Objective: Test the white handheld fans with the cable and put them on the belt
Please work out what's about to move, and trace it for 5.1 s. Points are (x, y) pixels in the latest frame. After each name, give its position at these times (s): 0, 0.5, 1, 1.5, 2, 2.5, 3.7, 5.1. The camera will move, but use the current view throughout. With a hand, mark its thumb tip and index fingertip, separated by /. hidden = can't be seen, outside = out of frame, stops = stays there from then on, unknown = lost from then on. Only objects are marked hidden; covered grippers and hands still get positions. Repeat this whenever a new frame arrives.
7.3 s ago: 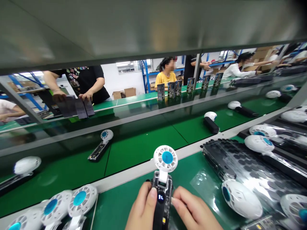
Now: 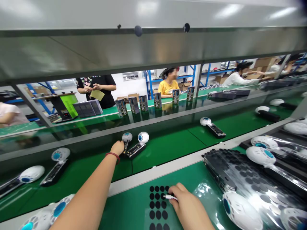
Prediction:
white charging cable: (170, 197) (168, 195) (175, 198) (174, 182) (171, 216) (172, 216) (170, 219) hidden
white handheld fan: (126, 143) (180, 134) stops
white handheld fan: (138, 144) (143, 147) (136, 211) (144, 206) (149, 198) (147, 198) (150, 199) hidden
left hand: (126, 142)/(124, 140) (148, 146)/(147, 145) (154, 182)/(152, 188) (168, 225)/(159, 205) (171, 220)/(160, 202) (170, 217)/(161, 202) (168, 218)/(161, 205) unknown
right hand: (176, 197)/(169, 197) (175, 197)/(169, 195) (173, 202)/(172, 204) (159, 190)/(161, 188) (166, 212)/(157, 219) (166, 214)/(160, 219) (165, 213)/(158, 204) unknown

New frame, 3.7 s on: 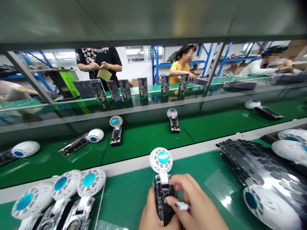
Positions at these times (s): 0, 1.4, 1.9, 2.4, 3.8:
white charging cable: (182, 206) hidden hidden (181, 208) (186, 186)
white handheld fan: (163, 185) hidden hidden (173, 189) (204, 126)
white handheld fan: (116, 130) (116, 130) (116, 130) (116, 130) (161, 120)

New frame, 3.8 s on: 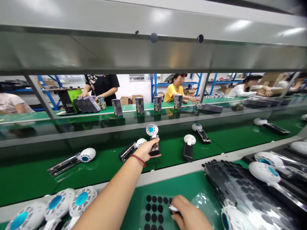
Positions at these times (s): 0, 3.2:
white charging cable: (173, 208) (182, 204)
white handheld fan: (153, 140) (128, 189)
left hand: (159, 141)/(160, 142) (131, 183)/(135, 186)
right hand: (180, 215)/(172, 214) (180, 207)/(182, 227)

